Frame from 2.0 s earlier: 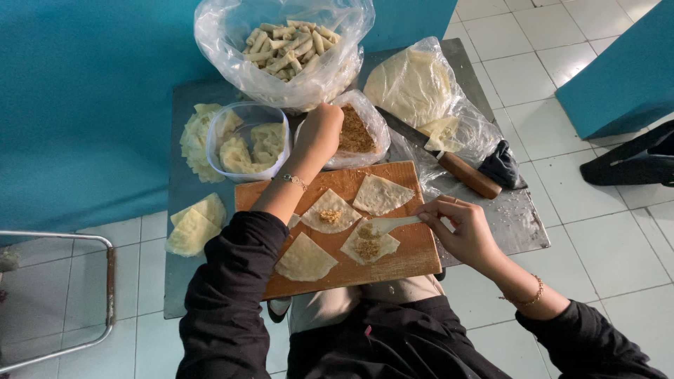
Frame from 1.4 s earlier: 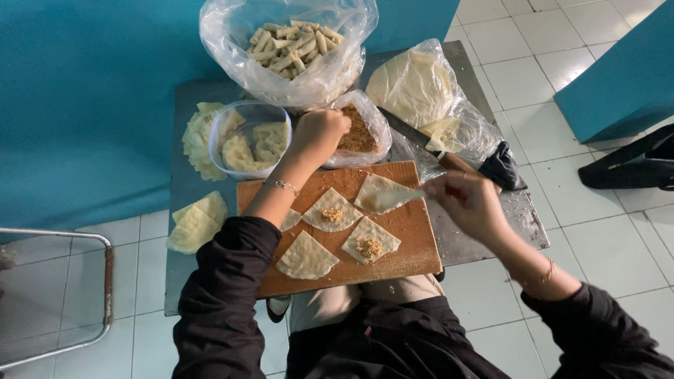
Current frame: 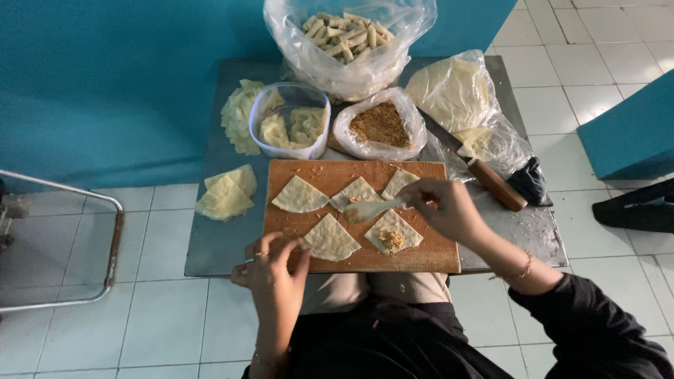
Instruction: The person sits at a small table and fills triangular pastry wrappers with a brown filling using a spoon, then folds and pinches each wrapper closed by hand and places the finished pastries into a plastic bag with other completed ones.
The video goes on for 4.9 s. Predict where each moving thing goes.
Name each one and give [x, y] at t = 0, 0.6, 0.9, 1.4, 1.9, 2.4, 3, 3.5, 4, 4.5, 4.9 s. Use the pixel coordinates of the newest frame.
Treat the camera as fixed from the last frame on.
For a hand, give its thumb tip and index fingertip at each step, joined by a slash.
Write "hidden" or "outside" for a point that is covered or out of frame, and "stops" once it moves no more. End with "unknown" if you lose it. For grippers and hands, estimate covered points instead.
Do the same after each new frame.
white plastic spoon: [374, 208] [343, 237] [345, 241] [356, 232] [398, 135] [401, 139] [405, 143] stops
left hand: [307, 252]/[299, 243] [318, 253]/[309, 243] [317, 249]/[312, 239] [318, 247]/[320, 238] [262, 228]/[260, 228] [247, 251]/[227, 234] [257, 250]/[234, 234] [308, 232]/[298, 210] [310, 232]/[301, 213] [315, 228]/[307, 202] [320, 231]/[316, 210]
right hand: [407, 197]/[399, 192] [388, 250]/[367, 236] [394, 264]/[374, 245] [394, 244]/[383, 239] [410, 134]/[406, 121] [297, 138]/[296, 130] [302, 124]/[302, 113] [322, 185]/[303, 160] [332, 198]/[313, 183] [337, 202]/[307, 189] [338, 203]/[313, 192]

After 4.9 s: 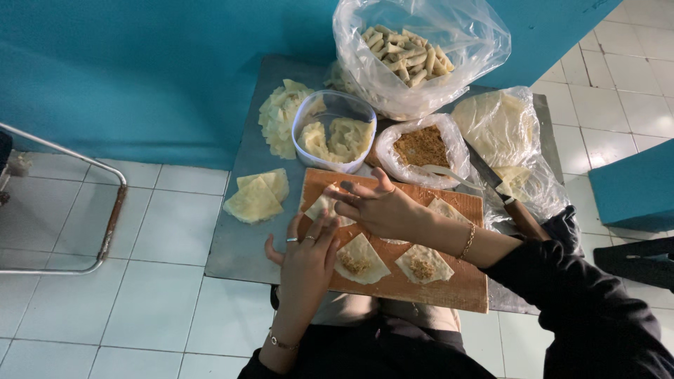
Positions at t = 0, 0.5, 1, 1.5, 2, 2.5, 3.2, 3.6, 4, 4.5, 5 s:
left hand: [336, 242]/[335, 220] [345, 240]/[344, 221] [356, 252]/[364, 228] [359, 251]/[366, 230] [364, 250]/[366, 230] [364, 246]/[367, 228] [380, 279]/[392, 256] stops
right hand: [356, 216]/[333, 201] [426, 202]/[416, 184] [411, 230]/[390, 208] [413, 218]/[398, 192] [406, 242]/[394, 221] [452, 215]/[431, 192] [432, 271]/[415, 246] [433, 271]/[419, 256] [430, 274]/[419, 263] [430, 253]/[413, 239] [430, 248]/[413, 244]

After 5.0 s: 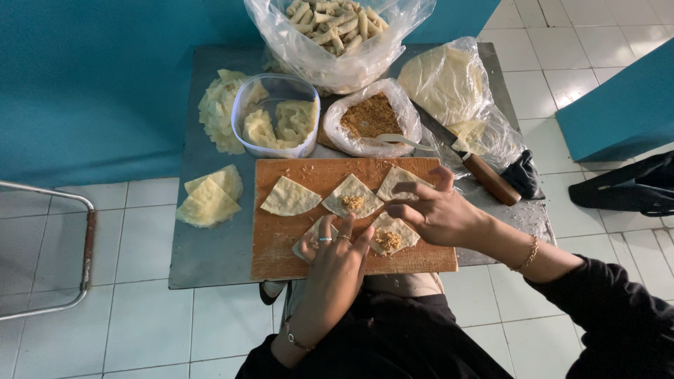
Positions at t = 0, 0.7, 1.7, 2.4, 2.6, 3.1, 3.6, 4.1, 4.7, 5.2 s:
left hand: [362, 252]/[370, 228] [333, 250]/[334, 228] [312, 245]/[312, 232] [313, 244]/[313, 232] [311, 245]/[314, 232] [316, 240]/[313, 232] [316, 234]/[312, 230] [374, 236]/[372, 214] [387, 208]/[382, 188] [380, 206]/[382, 189]
right hand: [405, 217]/[387, 215] [409, 210]/[383, 196] [353, 240]/[340, 234] [353, 229]/[336, 220] [394, 201]/[360, 187] [364, 236]/[350, 225] [375, 213]/[350, 197] [425, 176]/[418, 152] [420, 192]/[391, 165] [429, 172]/[402, 146]

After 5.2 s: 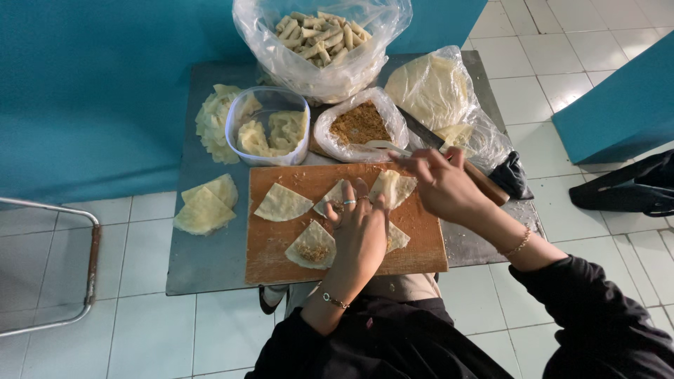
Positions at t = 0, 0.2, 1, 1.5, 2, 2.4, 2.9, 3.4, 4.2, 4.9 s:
left hand: [376, 212]/[377, 195] [390, 212]/[380, 194] [396, 211]/[386, 192] [395, 220]/[391, 202] [395, 217]/[391, 203] [387, 226]/[389, 219] [394, 220]/[392, 203] [395, 224]/[392, 213] [387, 225]/[393, 203] [384, 224]/[392, 205]
right hand: [422, 176]/[394, 152] [424, 181]/[401, 160] [424, 199]/[429, 189] [421, 203]/[393, 180] [423, 194]/[392, 173] [415, 200]/[387, 182] [437, 183]/[412, 155] [419, 207]/[391, 180] [429, 191]/[412, 175] [423, 200]/[396, 191]

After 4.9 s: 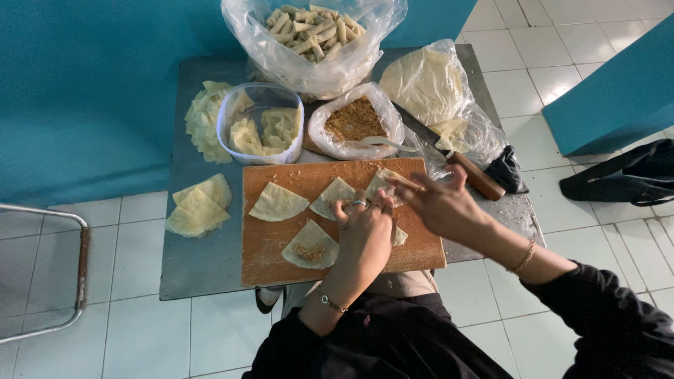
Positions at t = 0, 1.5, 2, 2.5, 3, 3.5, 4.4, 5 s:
left hand: [380, 221]/[388, 201] [395, 219]/[398, 204] [395, 218]/[402, 201] [395, 218]/[400, 193] [394, 223]/[399, 204] [396, 222]/[402, 201] [270, 244]/[263, 251] [289, 253]/[286, 252]
right hand: [419, 196]/[392, 187] [419, 207]/[393, 194] [432, 200]/[407, 184] [424, 209]/[403, 194] [423, 201]/[398, 186] [440, 184]/[430, 167] [408, 163]/[413, 138] [350, 258]/[353, 242]

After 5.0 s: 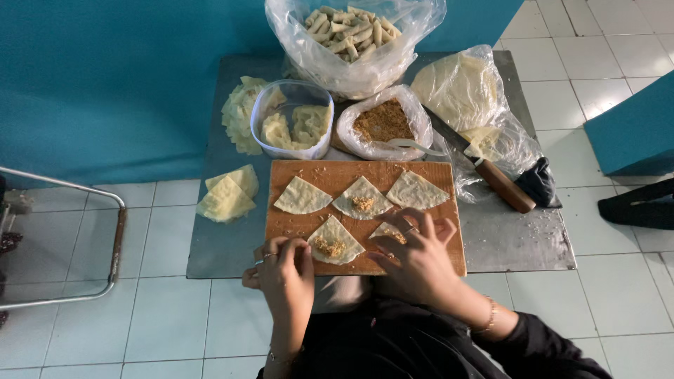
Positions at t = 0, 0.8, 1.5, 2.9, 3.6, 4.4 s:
left hand: [308, 248]/[305, 246] [325, 238]/[326, 220] [318, 256]/[331, 236] [330, 248]/[327, 240] [334, 240]/[327, 239] [330, 249]/[323, 238]
right hand: [367, 259]/[372, 243] [346, 254]/[351, 234] [350, 254]/[344, 233] [339, 249]/[344, 227] [348, 269]/[337, 256] [342, 253]/[335, 237]

